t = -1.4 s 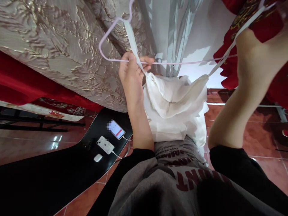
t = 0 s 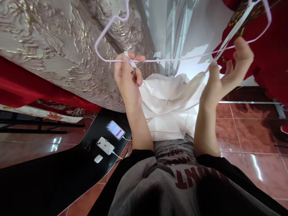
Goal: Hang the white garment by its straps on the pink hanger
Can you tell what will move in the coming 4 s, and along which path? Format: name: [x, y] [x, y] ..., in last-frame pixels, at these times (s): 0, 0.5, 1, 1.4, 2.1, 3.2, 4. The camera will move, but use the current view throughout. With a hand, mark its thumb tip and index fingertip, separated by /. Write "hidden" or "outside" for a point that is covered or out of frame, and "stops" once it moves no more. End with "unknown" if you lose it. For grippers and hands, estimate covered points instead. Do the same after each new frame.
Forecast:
pink plastic hanger: [184, 30] [186, 32] [195, 28] [201, 24] [202, 26] [192, 30] [191, 33]
left hand: [124, 55]/[134, 60] [123, 56]/[131, 61] [132, 58]/[140, 62] [117, 65]/[117, 66] [129, 39]/[117, 32] [129, 57]/[131, 57] [98, 54]/[90, 41]
right hand: [213, 65]/[227, 45] [238, 33]/[239, 15] unknown

